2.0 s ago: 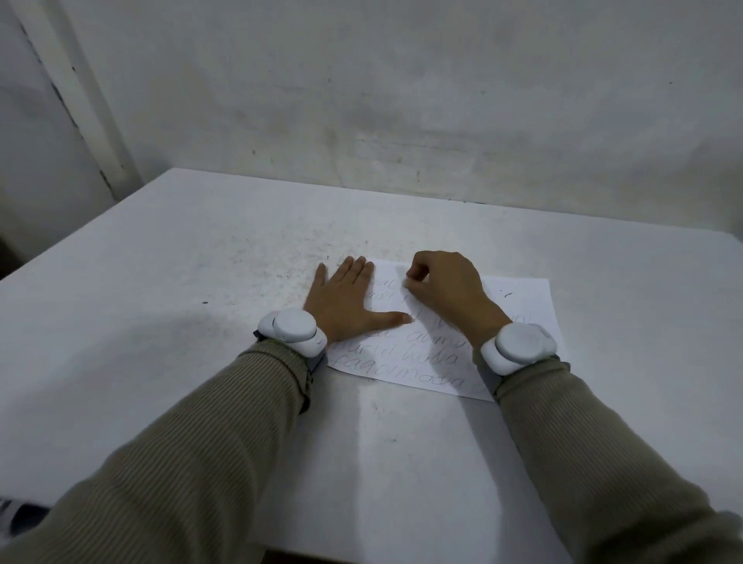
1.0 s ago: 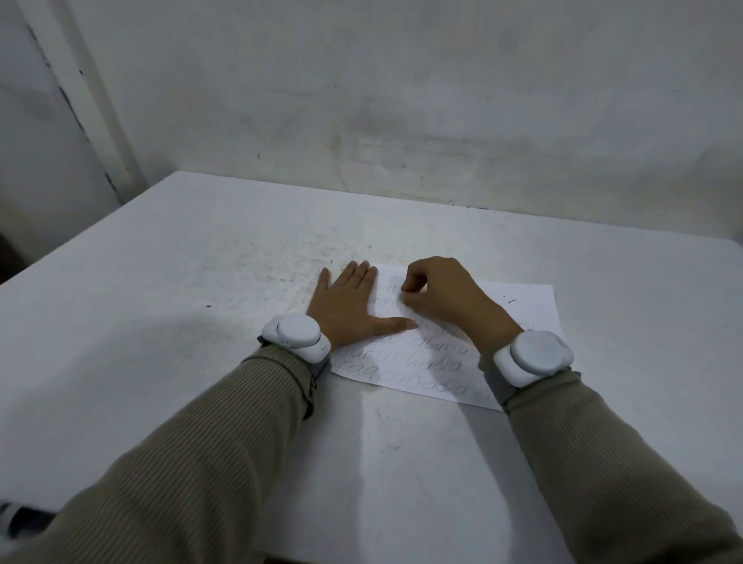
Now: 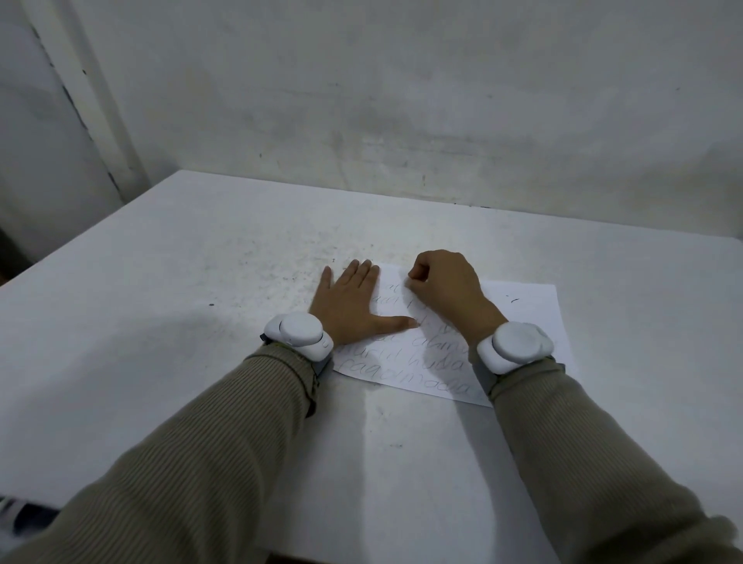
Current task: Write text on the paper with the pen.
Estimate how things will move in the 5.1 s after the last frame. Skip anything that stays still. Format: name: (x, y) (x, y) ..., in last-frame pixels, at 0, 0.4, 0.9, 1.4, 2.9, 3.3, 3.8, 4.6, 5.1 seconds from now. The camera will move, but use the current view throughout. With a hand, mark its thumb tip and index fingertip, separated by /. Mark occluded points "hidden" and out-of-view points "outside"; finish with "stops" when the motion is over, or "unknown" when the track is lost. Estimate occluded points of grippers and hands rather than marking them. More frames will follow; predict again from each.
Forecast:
small white eraser: (407, 283) (415, 286) (405, 292) (402, 282) (395, 279) (402, 282) (394, 285) (385, 287) (385, 286)
right hand: (414, 278)/(414, 280) (421, 284)/(420, 286) (410, 290)/(412, 292) (408, 277)/(409, 280) (402, 274)/(402, 276) (409, 276)/(409, 279) (399, 283)/(400, 283) (394, 285)/(393, 286) (391, 283)/(393, 286)

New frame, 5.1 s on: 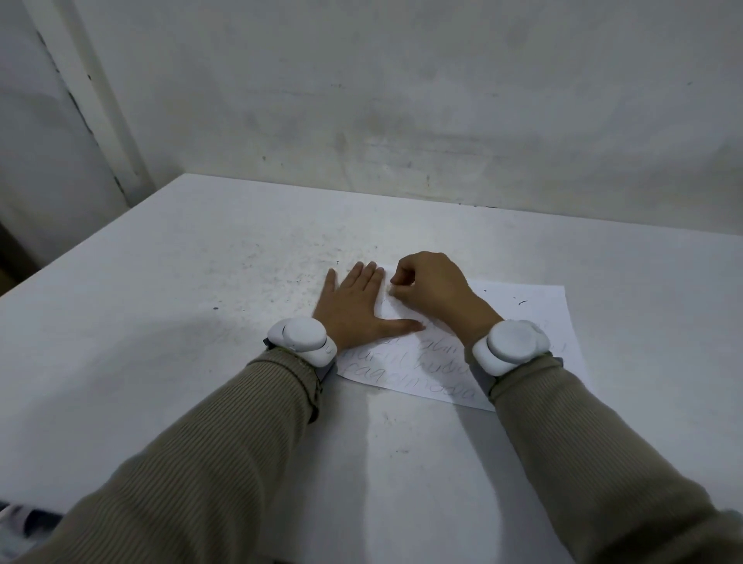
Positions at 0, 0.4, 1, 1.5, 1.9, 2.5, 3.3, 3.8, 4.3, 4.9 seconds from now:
small white eraser: (390, 288) (395, 284) (390, 290) (403, 287) (413, 284) (407, 291) (422, 295) (434, 293) (436, 293) (411, 285)
left hand: (418, 322)/(381, 264) (418, 322)/(380, 263) (419, 322)/(380, 263) (419, 324)/(379, 264) (418, 322)/(380, 263) (418, 323)/(379, 264) (417, 324)/(378, 264) (416, 322)/(373, 263) (393, 315)/(354, 272) (386, 319)/(367, 263)
right hand: (396, 286)/(398, 288) (399, 280)/(402, 282) (398, 289)/(398, 290) (409, 283)/(411, 285) (419, 280)/(420, 282) (413, 289)/(415, 293) (429, 292)/(430, 294) (443, 285)/(444, 294) (442, 286)/(445, 297) (418, 284)/(420, 283)

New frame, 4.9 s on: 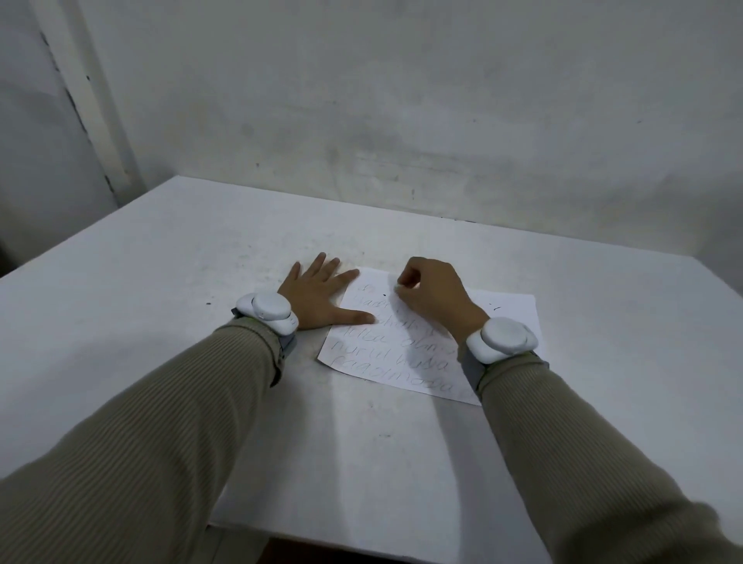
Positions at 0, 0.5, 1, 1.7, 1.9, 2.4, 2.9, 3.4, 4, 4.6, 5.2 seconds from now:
small white eraser: (396, 288) (371, 290) (372, 288) (371, 290) (376, 282) (368, 287) (366, 289) (371, 282) (357, 290) (363, 282) (359, 290)
right hand: (402, 287)/(404, 286) (375, 290)/(379, 292) (380, 286)/(382, 290) (380, 289)/(378, 293) (386, 278)/(385, 284) (377, 283)/(375, 288) (374, 286)/(376, 291) (378, 277)/(378, 282) (366, 287)/(366, 290) (372, 275)/(371, 282) (367, 288)/(366, 292)

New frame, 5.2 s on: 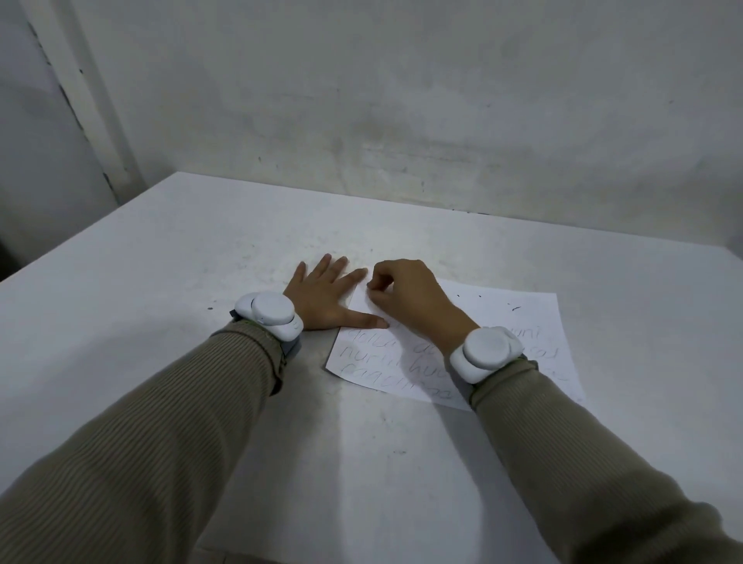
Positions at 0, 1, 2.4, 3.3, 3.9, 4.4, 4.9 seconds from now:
small white eraser: (368, 291) (371, 278) (392, 286) (399, 288) (363, 297) (363, 291) (363, 291)
right hand: (376, 289)/(375, 293) (380, 272)/(378, 278) (400, 284)/(401, 289) (404, 286)/(409, 295) (368, 296)/(372, 299) (370, 292)/(373, 296) (371, 290)/(374, 295)

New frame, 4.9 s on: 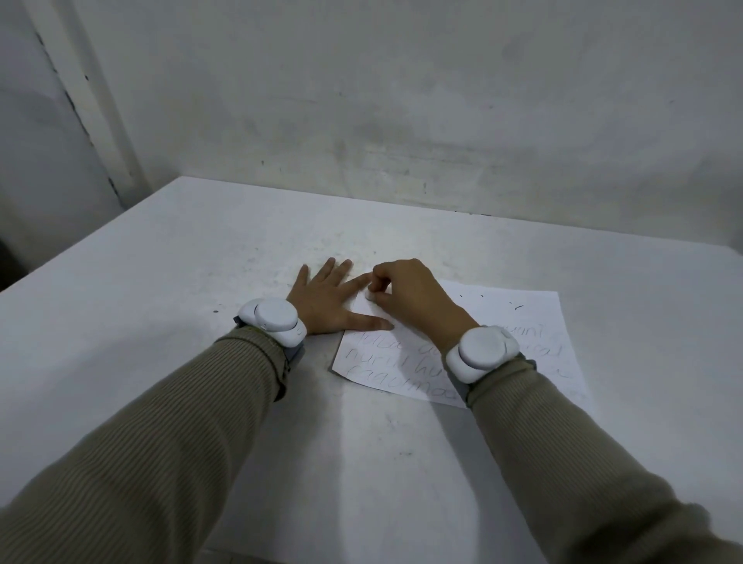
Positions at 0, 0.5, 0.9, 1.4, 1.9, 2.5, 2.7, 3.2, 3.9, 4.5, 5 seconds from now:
small white eraser: (367, 293) (367, 299) (363, 301) (374, 306) (381, 297) (379, 299) (378, 298) (380, 294) (382, 300) (385, 302) (398, 307)
right hand: (375, 293)/(378, 297) (378, 299)/(374, 304) (373, 301)/(370, 306) (380, 306)/(384, 307) (384, 298)/(391, 300) (387, 299)/(386, 304) (381, 297)/(386, 301) (386, 291)/(389, 296) (387, 298)/(392, 303) (395, 301)/(395, 308) (406, 306)/(410, 310)

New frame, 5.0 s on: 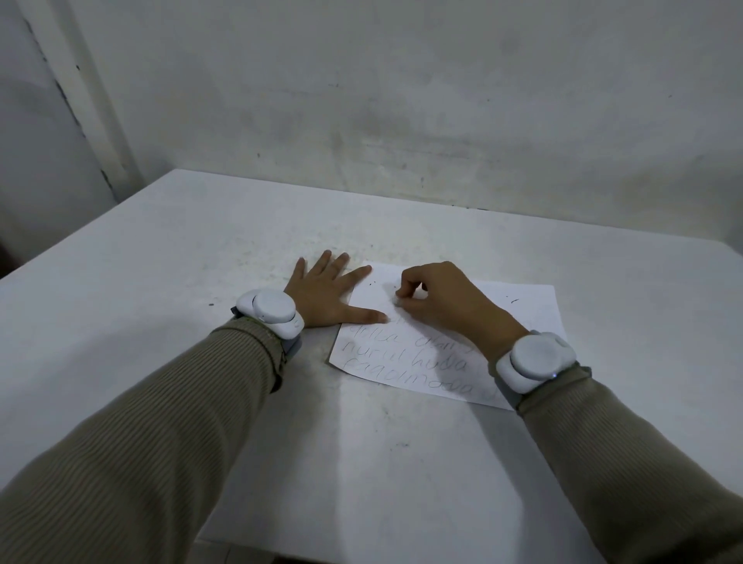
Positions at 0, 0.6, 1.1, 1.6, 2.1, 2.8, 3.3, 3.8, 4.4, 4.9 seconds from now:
small white eraser: (395, 300) (395, 293) (390, 303) (396, 290) (388, 293) (393, 288) (391, 303) (408, 290) (373, 304) (372, 284)
right hand: (403, 299)/(407, 304) (405, 294)/(403, 299) (401, 303)/(399, 309) (406, 290)/(404, 295) (399, 291)/(395, 297) (401, 287)/(399, 292) (400, 304)/(401, 310) (418, 290)/(421, 296) (381, 305)/(384, 310) (381, 283)/(381, 289)

